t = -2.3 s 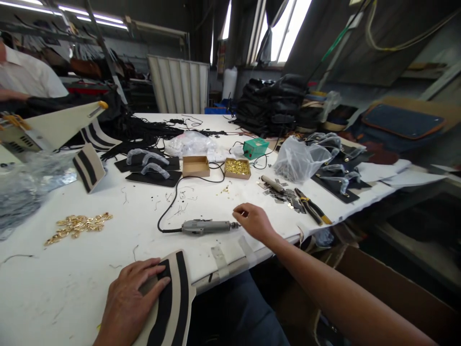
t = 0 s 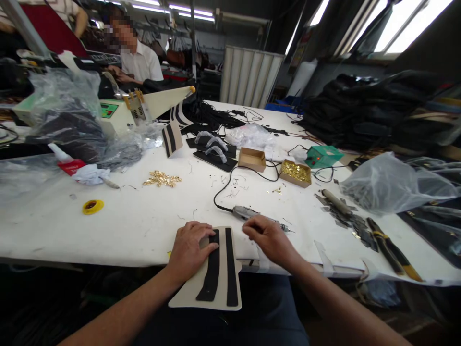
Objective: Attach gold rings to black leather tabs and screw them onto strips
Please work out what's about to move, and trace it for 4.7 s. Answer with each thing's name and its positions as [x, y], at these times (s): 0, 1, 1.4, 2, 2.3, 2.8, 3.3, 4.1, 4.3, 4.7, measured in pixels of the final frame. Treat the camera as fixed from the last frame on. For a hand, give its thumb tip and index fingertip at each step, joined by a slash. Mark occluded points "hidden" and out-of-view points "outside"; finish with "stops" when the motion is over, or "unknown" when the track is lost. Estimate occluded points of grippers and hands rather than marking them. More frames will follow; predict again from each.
beige and black striped leather panel with wrapped handle: [212, 269] [215, 274] [215, 271] [212, 268] [213, 269] [214, 277] [214, 278] [215, 269] [212, 270] [207, 279]
grey corded electric screwdriver: [256, 217] [256, 217] [256, 217] [255, 215] [257, 197] [233, 203] [229, 205] [224, 204] [218, 205] [239, 195]
right hand: [248, 225]/[248, 229] [215, 238]/[216, 240] [216, 235]/[217, 238] [263, 223]/[261, 217] [255, 213]/[248, 206] [209, 212]/[218, 223] [203, 218]/[213, 228] [203, 218]/[212, 229] [196, 224]/[212, 230] [241, 203]/[244, 197]

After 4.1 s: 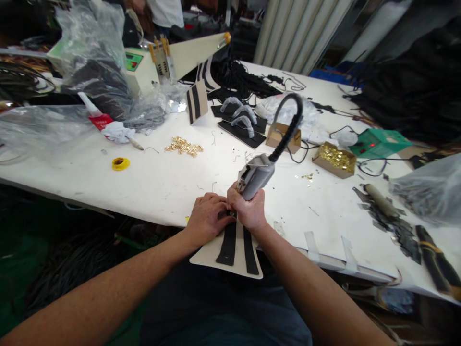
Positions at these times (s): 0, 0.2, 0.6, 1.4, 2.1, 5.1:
beige and black striped leather panel with wrapped handle: [230, 242] [227, 243] [222, 249] [224, 246] [230, 243] [247, 230]
grey corded electric screwdriver: [251, 181] [247, 181] [272, 175] [265, 194] [262, 194] [273, 195]
right hand: [227, 191]/[235, 204] [221, 195]/[235, 205] [271, 182]/[273, 177] [265, 199]/[269, 187] [263, 198]/[267, 187] unknown

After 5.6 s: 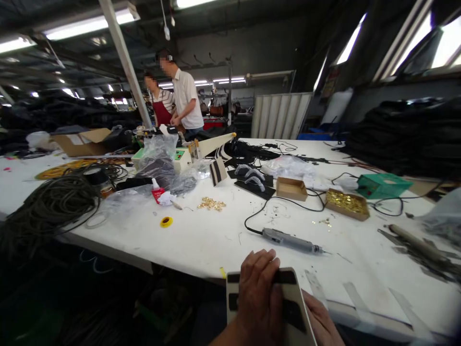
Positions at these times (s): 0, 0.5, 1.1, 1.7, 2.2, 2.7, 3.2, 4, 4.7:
beige and black striped leather panel with wrapped handle: [277, 308] [233, 279] [225, 261] [228, 293] [292, 332] outside outside outside [303, 341]
gold ring fitting: hidden hidden hidden [228, 214] [284, 291] [323, 343] outside [305, 334] [298, 327]
left hand: [274, 288]/[279, 262] [219, 250]/[221, 257] [211, 245]/[218, 248] [219, 261]/[222, 260] [267, 325]/[274, 333] outside outside outside/[312, 345] [284, 335]/[300, 335]
right hand: [294, 299]/[283, 294] [229, 222]/[229, 223] [225, 205]/[225, 205] [229, 215]/[228, 217] [289, 292]/[283, 291] outside outside [308, 338]/[305, 343] [310, 340]/[297, 332]

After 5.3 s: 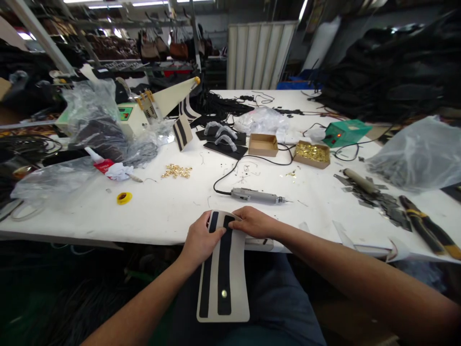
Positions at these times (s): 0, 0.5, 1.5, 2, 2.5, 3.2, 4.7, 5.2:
beige and black striped leather panel with wrapped handle: [223, 266] [223, 265] [230, 250] hidden hidden [226, 264] stops
left hand: [222, 228]/[219, 214] [223, 228]/[225, 223] [224, 227]/[227, 224] unknown
right hand: [231, 225]/[237, 231] [228, 223]/[232, 225] [272, 210]/[270, 206] [318, 188]/[313, 186] [314, 185]/[310, 186] [309, 181]/[309, 185] [224, 221]/[225, 224] [224, 222]/[226, 223]

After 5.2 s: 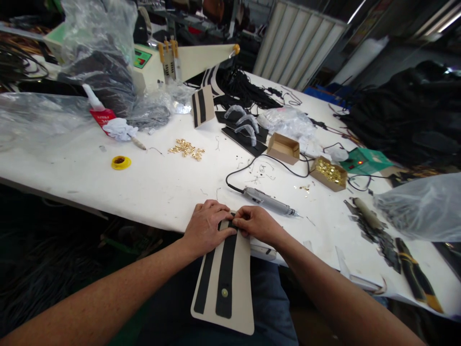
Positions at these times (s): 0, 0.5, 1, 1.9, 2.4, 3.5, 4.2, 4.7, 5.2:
beige and black striped leather panel with wrapped handle: [225, 269] [225, 269] [226, 269] [228, 271] [227, 272] [228, 269] [231, 268] [233, 267] [261, 302]
grey corded electric screwdriver: [269, 201] [269, 201] [265, 199] [277, 198] [273, 201] [263, 196] [291, 213] stops
gold ring fitting: hidden hidden hidden hidden hidden hidden hidden [238, 241] [260, 266]
left hand: [235, 230]/[233, 219] [234, 230]/[234, 219] [234, 230]/[233, 220] [234, 230]/[233, 220] [235, 229]/[232, 220] [234, 231]/[233, 221] [236, 232]/[232, 224] [233, 259]/[231, 243] [248, 255]/[247, 245]
right hand: [234, 222]/[235, 224] [237, 218]/[236, 225] [267, 205]/[267, 198] [243, 197]/[249, 203] [239, 203]/[246, 208] [239, 196]/[244, 208] [268, 250]/[268, 244] [218, 321]/[215, 286] [280, 274]/[285, 262]

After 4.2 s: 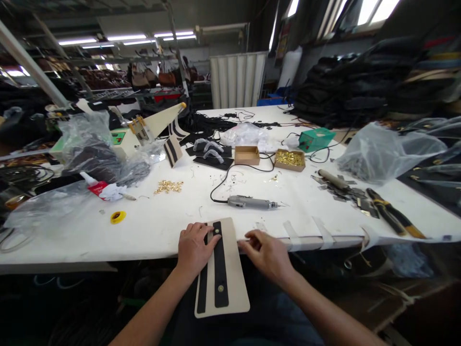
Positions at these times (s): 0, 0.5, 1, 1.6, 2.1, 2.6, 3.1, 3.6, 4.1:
beige and black striped leather panel with wrapped handle: [220, 266] [204, 256] [225, 270] [221, 259] [222, 264] [221, 264] [223, 263] [228, 252] [212, 242]
gold ring fitting: hidden [204, 235] [220, 246] [224, 244] [223, 243] [222, 243] [218, 239] [231, 277] [230, 267]
left hand: [216, 235]/[213, 230] [199, 247]/[204, 240] [207, 240]/[213, 236] [216, 243]/[221, 236] [213, 239]/[219, 238] [213, 240]/[221, 235] [206, 231]/[210, 231] [218, 244]/[224, 238] [216, 244]/[212, 262]
right hand: [241, 238]/[243, 234] [199, 297]/[192, 273] [235, 246]/[233, 235] [225, 249]/[230, 249] [225, 250]/[223, 245] [225, 248]/[222, 246] [240, 255]/[239, 245] [244, 231]/[244, 224] [228, 269]/[228, 266]

